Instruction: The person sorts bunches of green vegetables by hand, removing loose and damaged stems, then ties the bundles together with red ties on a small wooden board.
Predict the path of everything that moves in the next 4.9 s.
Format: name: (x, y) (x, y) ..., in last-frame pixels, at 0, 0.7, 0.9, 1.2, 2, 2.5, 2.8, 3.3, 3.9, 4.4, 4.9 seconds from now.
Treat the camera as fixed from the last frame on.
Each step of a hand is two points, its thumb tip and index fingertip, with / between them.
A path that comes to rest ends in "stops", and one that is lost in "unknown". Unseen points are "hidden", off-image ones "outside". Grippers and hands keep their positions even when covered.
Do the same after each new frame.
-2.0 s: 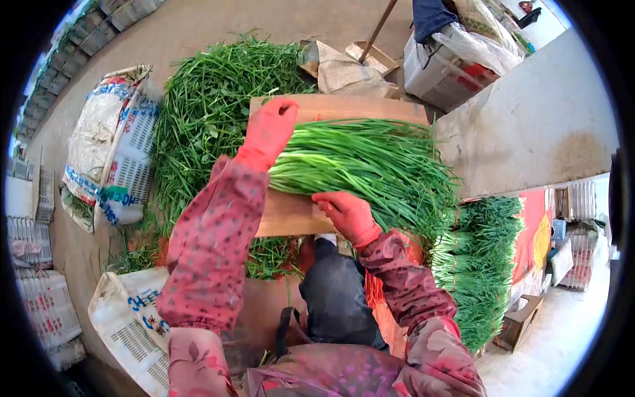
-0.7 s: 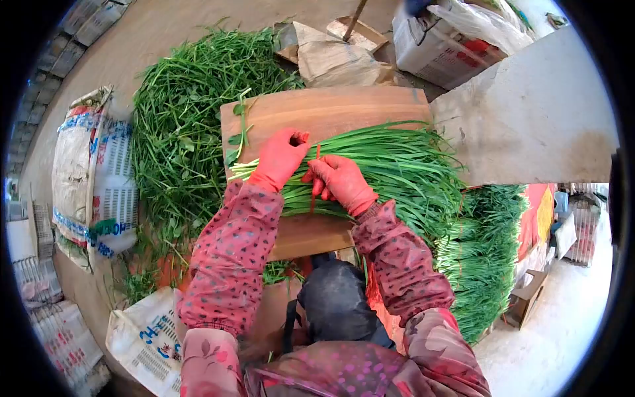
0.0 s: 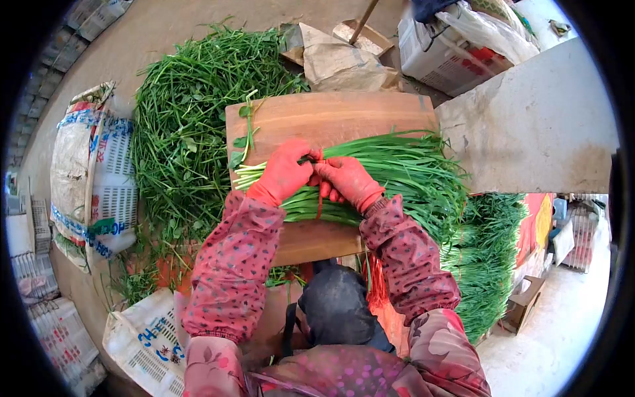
bunch of green garlic chives: (367, 175) (375, 183) (373, 182) (362, 177) (365, 186) (368, 204) (420, 175) (416, 157) (362, 178) (343, 165) (344, 160)
red plastic tie: (320, 194) (321, 198) (321, 200) (334, 183) (326, 198) (321, 214) (324, 213) (329, 212) (336, 210) (319, 204) (320, 205)
left hand: (306, 161)/(311, 155) (328, 169)/(324, 167) (327, 175)/(299, 137) (314, 210)/(304, 154) (324, 215)/(309, 172) (345, 234)/(339, 184) (371, 240)/(358, 128) (304, 181)/(350, 159) (332, 209)/(333, 189) (323, 247)/(293, 188) (305, 236)/(288, 184)
right hand: (317, 167)/(314, 182) (319, 173)/(321, 162) (325, 167)/(319, 167) (353, 182)/(346, 183) (364, 246)/(354, 239) (324, 238)/(324, 213) (405, 217)/(382, 189) (352, 208)/(340, 187) (329, 227)/(325, 215) (330, 217)/(333, 209) (329, 208)/(324, 209)

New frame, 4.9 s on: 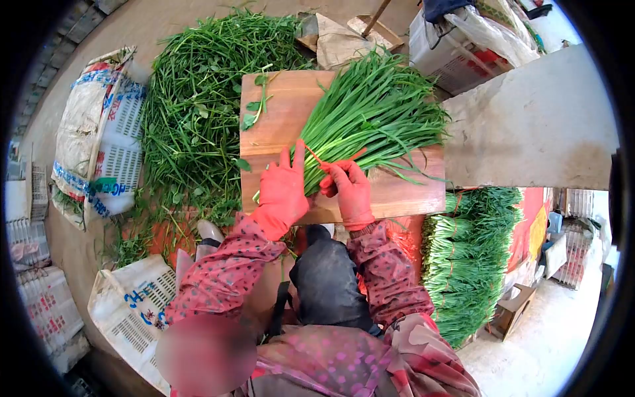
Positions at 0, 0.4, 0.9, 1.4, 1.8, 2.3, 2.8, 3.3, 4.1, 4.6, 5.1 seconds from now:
bunch of green garlic chives: (349, 127) (369, 156) (347, 152) (353, 150) (343, 160) (342, 159) (346, 156) (346, 167) (330, 169) (339, 169) (354, 169)
red plastic tie: (323, 163) (325, 156) (317, 156) (315, 160) (314, 160) (313, 161) (313, 166) (316, 170) (321, 177) (322, 178) (319, 162)
left hand: (306, 196)/(295, 143) (303, 184)/(306, 143) (294, 170)/(281, 134) (274, 142)/(260, 112) (291, 160)/(284, 129) (303, 164)/(303, 138) (303, 154)/(302, 144) (319, 160)/(319, 141) (242, 155)/(226, 131) (244, 149)/(222, 127) (331, 169)/(330, 150)
right hand: (332, 165)/(327, 167) (326, 131)/(321, 135) (312, 121)/(311, 130) (312, 125)/(309, 130) (328, 132)/(327, 125) (329, 155)/(331, 153) (313, 137)/(320, 128) (330, 155)/(332, 148) (337, 137)/(326, 137) (342, 136)/(331, 137) (337, 136)/(325, 138)

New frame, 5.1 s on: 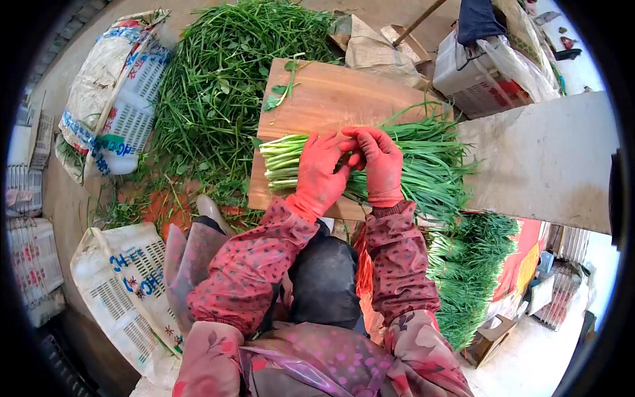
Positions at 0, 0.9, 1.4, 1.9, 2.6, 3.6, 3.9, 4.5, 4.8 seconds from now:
bunch of green garlic chives: (372, 167) (368, 139) (367, 122) (364, 121) (362, 134) (353, 141) (355, 144) (377, 153) (336, 157)
red plastic tie: (338, 155) (337, 130) (336, 106) (343, 116) (335, 128) hidden hidden (337, 161) (312, 209)
left hand: (349, 163)/(353, 144) (321, 154)/(321, 151) (330, 132)/(320, 115) (345, 139)/(342, 137) (325, 118)/(329, 103) (338, 148)/(342, 138) (341, 155)/(348, 119) (336, 163)/(338, 126) (304, 192)/(316, 215)
right hand: (363, 132)/(349, 131) (348, 150)/(355, 109) (346, 125)/(358, 96) (346, 131)/(354, 99) (355, 123)/(350, 108) (362, 135)/(356, 144) (363, 125)/(356, 137) (356, 218)/(348, 213) (390, 222)/(385, 209)

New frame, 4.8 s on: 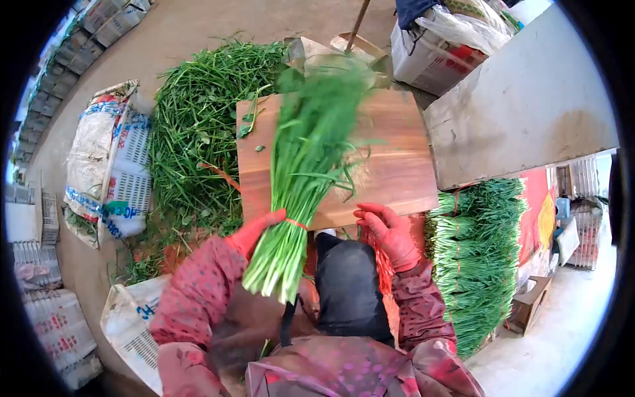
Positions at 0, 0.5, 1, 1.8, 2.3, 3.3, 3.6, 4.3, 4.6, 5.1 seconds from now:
bunch of green garlic chives: (303, 174) (274, 272) (210, 338) (189, 365) (194, 371) (242, 327) (254, 359) outside outside (278, 364)
red plastic tie: (295, 223) (260, 308) (219, 371) outside outside (221, 376) (236, 383) outside outside (253, 384)
left hand: (282, 210)/(301, 229) (239, 295)/(271, 307) (194, 365)/(238, 367) outside/(235, 392) (190, 395)/(229, 390) (190, 369)/(238, 366) (202, 374)/(249, 381) outside outside (244, 382)/(267, 383)
right hand: (368, 216)/(362, 206) (291, 196)/(298, 188) (302, 343)/(299, 323) (174, 192)/(181, 170) (189, 218)/(195, 205) (354, 170)/(353, 162) (352, 359)/(369, 362) outside (236, 312)/(210, 276) (211, 141)/(200, 115)

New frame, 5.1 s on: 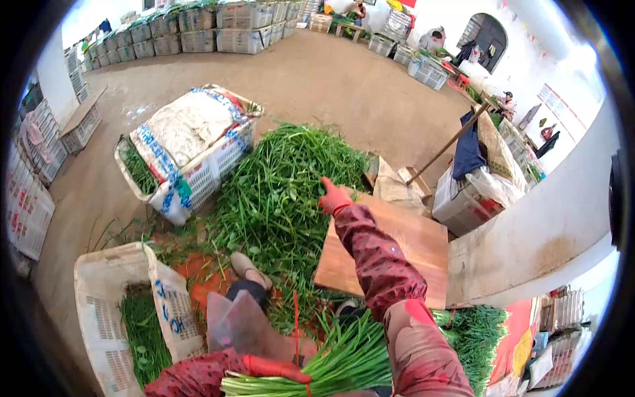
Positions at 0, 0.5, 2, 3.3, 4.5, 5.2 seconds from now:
bunch of green garlic chives: (347, 365) (348, 356) outside (495, 354) (479, 342) (479, 342)
red plastic tie: (307, 387) (299, 345) (417, 358) (507, 347) hidden hidden
left hand: (305, 380)/(316, 391) (308, 376)/(319, 383) (418, 350)/(423, 350) (539, 275)/(545, 259) (486, 316)/(485, 300) (229, 364)/(225, 353)
right hand: (324, 200)/(324, 178) (296, 212)/(297, 199) outside/(426, 387) (495, 356)/(492, 359) (390, 355)/(389, 354) (395, 356)/(395, 357)

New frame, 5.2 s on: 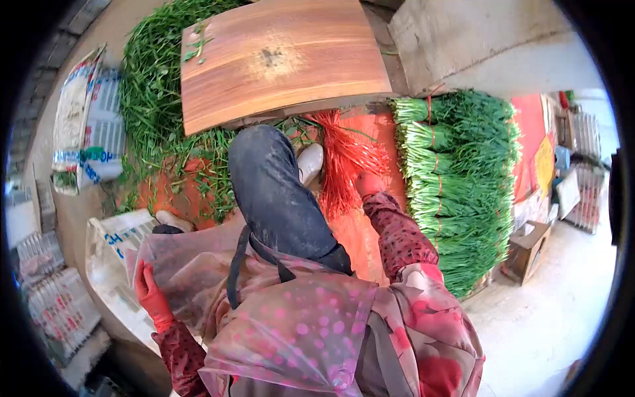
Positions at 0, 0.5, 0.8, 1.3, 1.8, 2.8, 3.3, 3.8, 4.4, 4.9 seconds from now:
red plastic tie: hidden hidden hidden (297, 73) (279, 67) (277, 57) (261, 67) (242, 79) hidden hidden
left hand: (145, 271)/(142, 261) (146, 300)/(136, 294) (147, 290)/(138, 282) (150, 276)/(141, 265) (154, 274)/(144, 263) (286, 93)/(288, 72) (289, 93)/(289, 84) (122, 290)/(120, 284) (194, 301)/(190, 313) (202, 304)/(195, 308)
right hand: (357, 178)/(361, 177) (366, 206)/(375, 201) (340, 143)/(349, 137) (284, 49)/(278, 43) (289, 48)/(294, 41) (310, 73)/(318, 79) (350, 183)/(354, 189) (252, 130)/(248, 126) (177, 138)/(185, 130) (170, 141)/(176, 134)

